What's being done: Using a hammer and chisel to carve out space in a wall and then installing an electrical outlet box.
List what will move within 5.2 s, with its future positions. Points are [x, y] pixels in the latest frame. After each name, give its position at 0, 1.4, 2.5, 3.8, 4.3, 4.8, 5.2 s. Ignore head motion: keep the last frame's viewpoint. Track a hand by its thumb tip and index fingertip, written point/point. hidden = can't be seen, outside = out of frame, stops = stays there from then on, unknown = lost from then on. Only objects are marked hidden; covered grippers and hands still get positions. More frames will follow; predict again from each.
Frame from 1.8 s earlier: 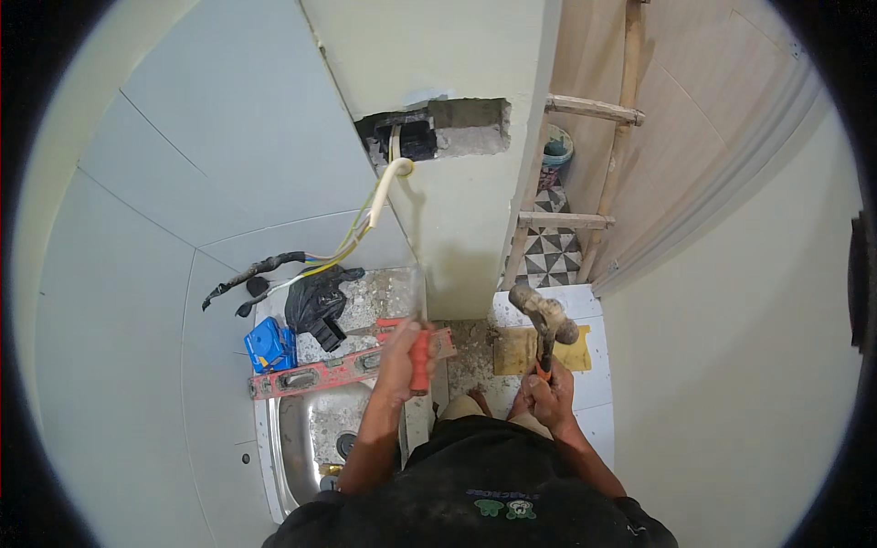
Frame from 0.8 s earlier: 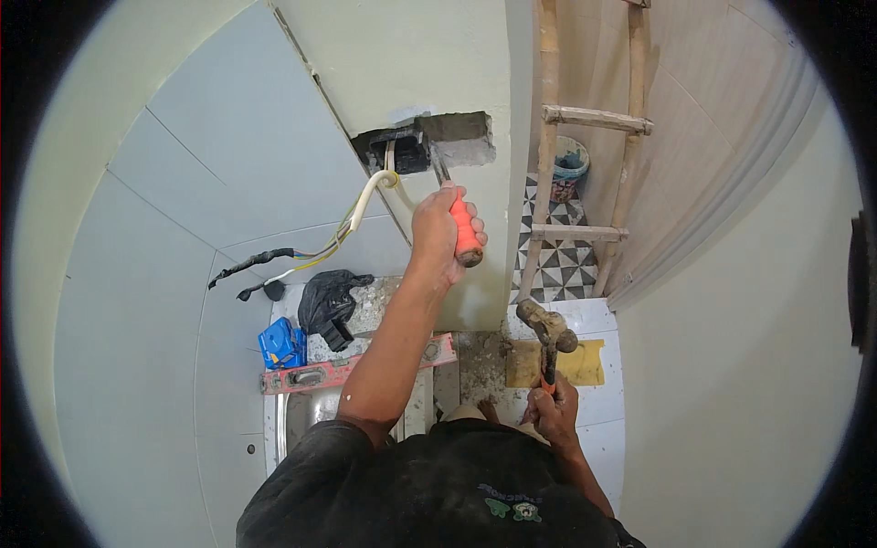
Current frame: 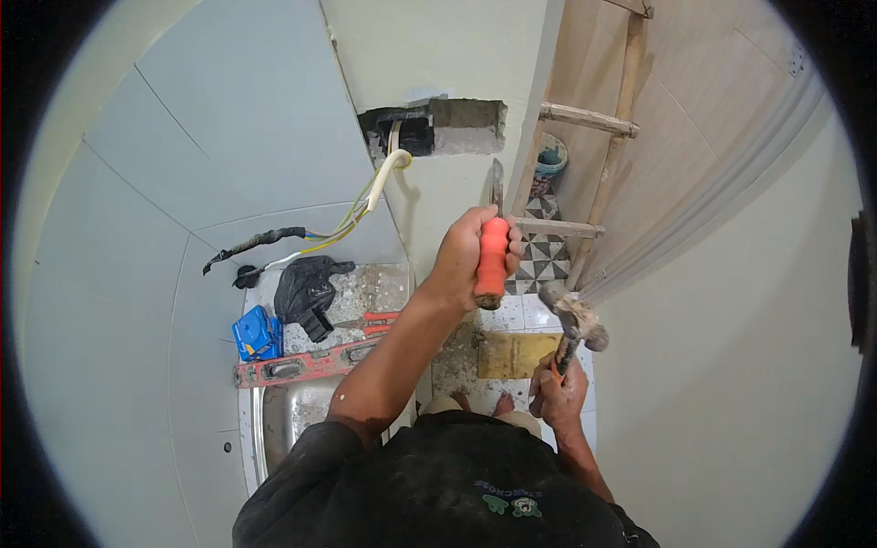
chisel with orange handle: [493, 241] [507, 222] [523, 199] [516, 188] [507, 194] [500, 178] [495, 194]
ball-peen hammer: [571, 327] [546, 338] [588, 338] [560, 275] [569, 371] [553, 274] [562, 287]
left hand: [490, 205]/[511, 217] [501, 178]/[514, 192] [508, 159]/[522, 170] [507, 155]/[517, 165] [498, 154]/[509, 167] [492, 141]/[502, 151] [491, 165]/[502, 182]
right hand: [546, 367]/[546, 359] [518, 352]/[539, 338] [547, 346]/[555, 339] [552, 319]/[562, 309] [541, 346]/[559, 326] [533, 313]/[555, 297] [537, 321]/[550, 302]

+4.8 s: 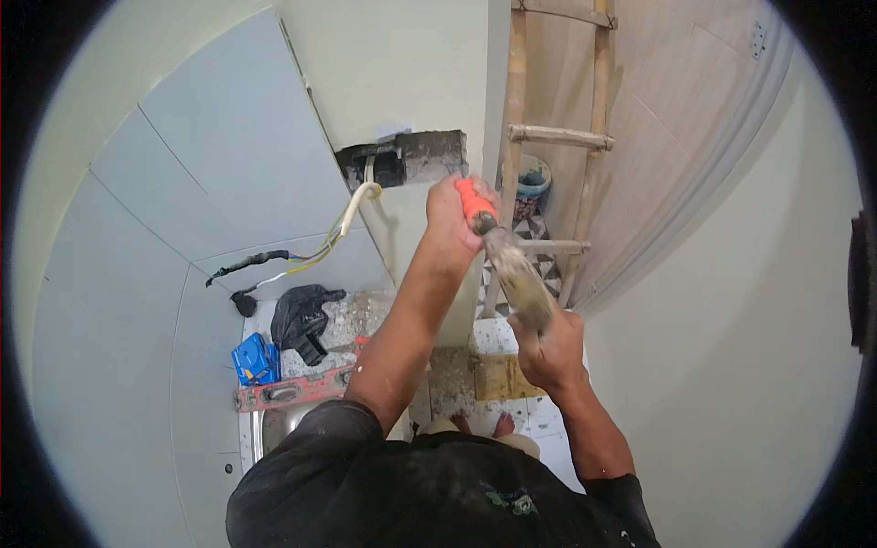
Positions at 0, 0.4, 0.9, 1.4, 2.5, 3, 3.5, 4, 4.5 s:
chisel with orange handle: [470, 200] [466, 216] [456, 243] [461, 237] [464, 233] [469, 219] [478, 198] [482, 224] [468, 222]
ball-peen hammer: [522, 285] [533, 297] [552, 322] [554, 317] [550, 318] [523, 301] [601, 348] [575, 281] [570, 299]
left hand: [460, 166]/[469, 175] [461, 189]/[471, 203] [451, 210]/[465, 218] [456, 201]/[465, 207] [455, 196]/[465, 204] [458, 189]/[469, 195] [460, 171]/[467, 175] [464, 198]/[475, 202] [453, 196]/[462, 200]
right hand: [505, 323]/[526, 307] [512, 331]/[523, 312] [529, 346]/[532, 365] [521, 345]/[527, 351] [516, 347]/[525, 323] [509, 343]/[529, 332] [543, 332]/[540, 317] [551, 315]/[548, 324] [546, 326]/[553, 342]

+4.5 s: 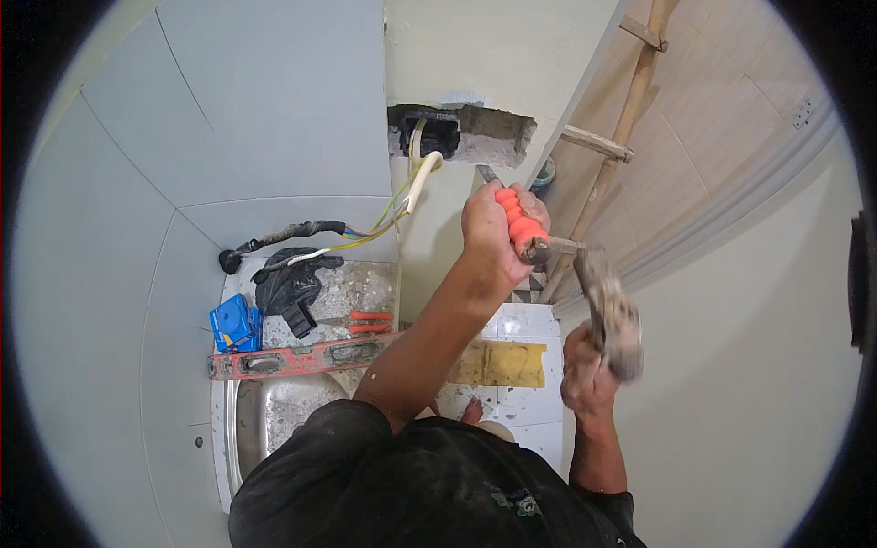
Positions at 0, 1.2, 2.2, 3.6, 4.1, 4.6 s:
chisel with orange handle: [514, 216] [497, 213] [519, 198] [516, 237] [540, 211] [553, 181]
ball-peen hammer: [608, 315] [541, 347] [599, 315] [600, 306] [631, 307] [618, 252]
left hand: [501, 186]/[514, 193] [493, 180]/[504, 190] [513, 168]/[522, 174] [512, 197]/[526, 213] [525, 176]/[537, 186] [533, 153]/[541, 158]
right hand: [587, 339]/[580, 352] [530, 354]/[545, 342] [553, 353]/[568, 324] [575, 334]/[569, 346] [605, 337]/[592, 328] [601, 291]/[601, 313]

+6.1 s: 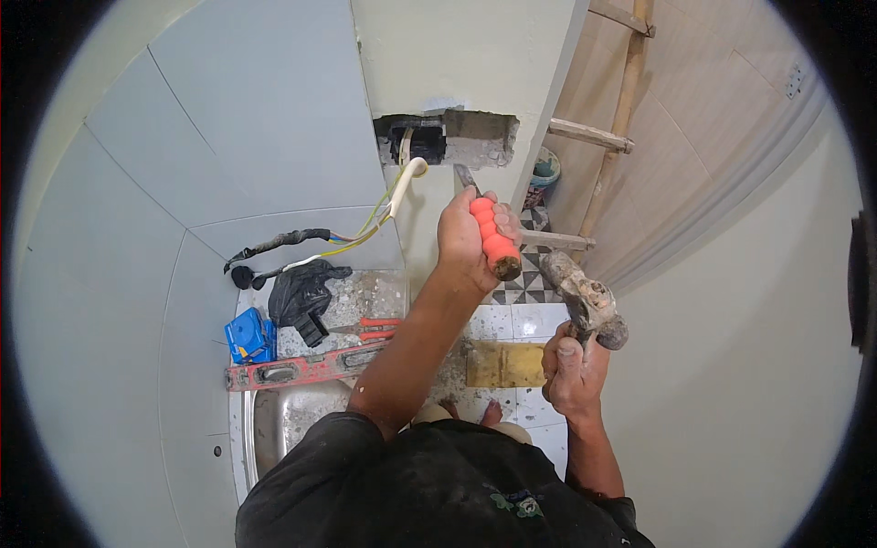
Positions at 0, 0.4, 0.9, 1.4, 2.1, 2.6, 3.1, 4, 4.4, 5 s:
chisel with orange handle: [486, 225] [481, 229] [464, 231] [491, 216] [503, 191] [495, 201] [489, 167] [511, 190] [493, 194] [519, 187]
ball-peen hammer: [584, 304] [579, 303] [510, 375] [560, 307] [598, 293] [611, 295] [581, 215] [615, 293] [567, 256] [571, 258]
left hand: [474, 190]/[489, 200] [467, 194]/[480, 202] [459, 190]/[470, 199] [477, 182]/[490, 190] [483, 162]/[490, 166] [473, 171]/[489, 176] [474, 148]/[472, 148] [493, 162]/[501, 167] [479, 161]/[490, 171] [509, 160]/[517, 167]
right hand: [567, 340]/[558, 343] [565, 336]/[555, 340] [512, 359]/[522, 347] [542, 338]/[547, 327] [561, 309]/[566, 298] [579, 320]/[575, 342] [564, 257]/[584, 281] [572, 280]/[575, 275] [551, 302]/[556, 290] [563, 286]/[567, 297]

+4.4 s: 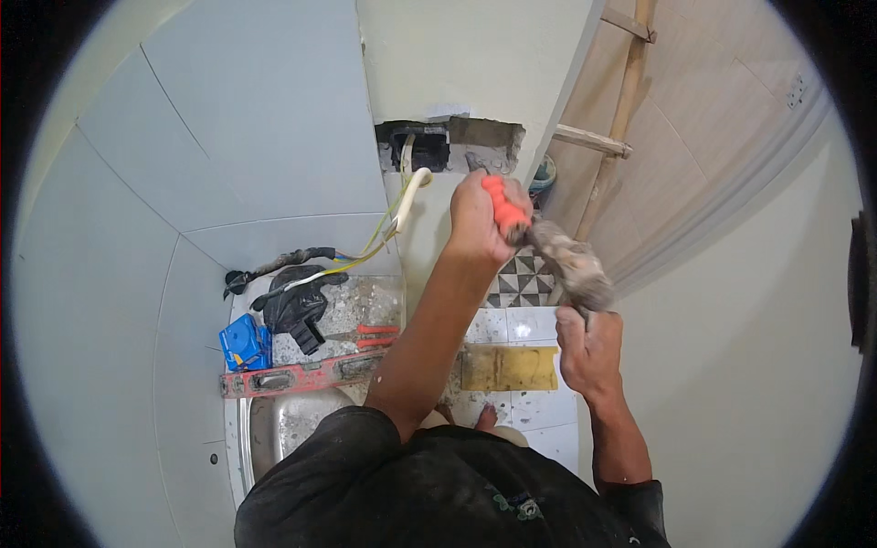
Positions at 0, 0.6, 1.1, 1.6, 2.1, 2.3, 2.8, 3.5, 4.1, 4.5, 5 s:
chisel with orange handle: [499, 203] [524, 196] [511, 212] [507, 213] [494, 233] [473, 242] [460, 227] [481, 226] [473, 224] [476, 224] [463, 223]
ball-peen hammer: [573, 269] [578, 271] [584, 297] [571, 325] [564, 327] [570, 331] [576, 335] [580, 339] [564, 333] [553, 332] [525, 335]
left hand: [485, 168]/[496, 179] [515, 168]/[524, 176] [510, 169]/[522, 185] [508, 164]/[517, 187] [496, 199]/[505, 219] [479, 214]/[481, 217] [472, 200]/[480, 210] [491, 195]/[496, 206] [478, 194]/[482, 202] [487, 196]/[501, 206] [475, 194]/[493, 212]
right hand: [556, 315]/[561, 302] [570, 300]/[572, 309] [562, 329]/[558, 340] [549, 353]/[543, 366] [546, 365]/[542, 363] [560, 359]/[550, 358] [569, 367]/[559, 362] [578, 373]/[568, 360] [561, 362]/[548, 350] [547, 359]/[537, 373] [510, 369]/[507, 381]

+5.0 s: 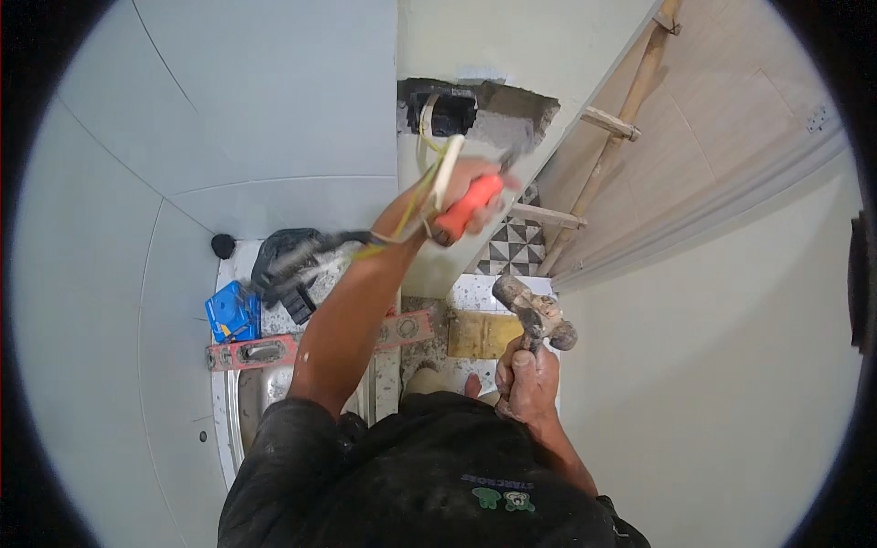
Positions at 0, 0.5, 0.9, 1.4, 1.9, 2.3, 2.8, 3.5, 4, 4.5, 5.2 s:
chisel with orange handle: [477, 196] [476, 210] [484, 217] [508, 215] [519, 185] [510, 209] [526, 207] [544, 223] [548, 221] stops
ball-peen hammer: [534, 318] [532, 328] [535, 327] [546, 318] [503, 299] [518, 353] [535, 346] [561, 343] [554, 345] [559, 342] [566, 392]
left hand: [494, 166]/[510, 186] [499, 187]/[509, 212] [510, 188]/[522, 209] [519, 179]/[531, 198] [531, 158]/[539, 171] [522, 171]/[531, 186] [536, 170]/[543, 187] [551, 182]/[555, 193] [558, 181]/[561, 193] stops
right hand: [521, 353]/[512, 363] [516, 364]/[512, 374] [523, 358]/[511, 373] [516, 347]/[523, 339] [499, 346]/[526, 330] [506, 371]/[533, 352] [524, 365]/[544, 343] [552, 363]/[565, 341] [554, 363]/[565, 337] [554, 362]/[567, 337] [557, 369]/[576, 350]

